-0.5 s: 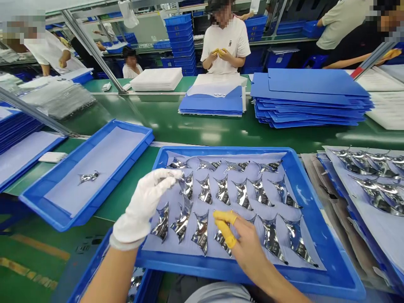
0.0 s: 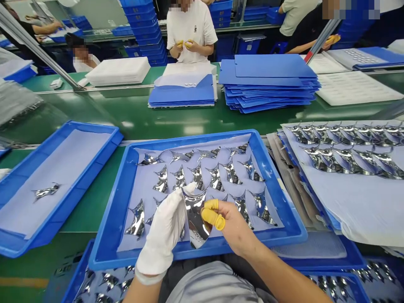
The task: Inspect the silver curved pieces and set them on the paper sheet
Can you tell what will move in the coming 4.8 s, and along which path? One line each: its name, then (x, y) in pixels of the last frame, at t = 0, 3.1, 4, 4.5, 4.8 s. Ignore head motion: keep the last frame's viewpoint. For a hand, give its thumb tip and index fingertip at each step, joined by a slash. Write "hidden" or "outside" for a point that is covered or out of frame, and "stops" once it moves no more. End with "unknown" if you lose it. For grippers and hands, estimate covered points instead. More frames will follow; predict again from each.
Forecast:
silver curved piece: (196, 217) (189, 232) (190, 229) (139, 181) (141, 184)
left hand: (179, 197)/(184, 191) (191, 206)/(196, 198) (181, 206)/(186, 196) (140, 167)/(138, 169) (146, 171)/(139, 173)
right hand: (198, 212)/(205, 222) (189, 233)/(198, 234) (196, 224)/(200, 235) (196, 213)/(192, 215) (197, 216)/(193, 217)

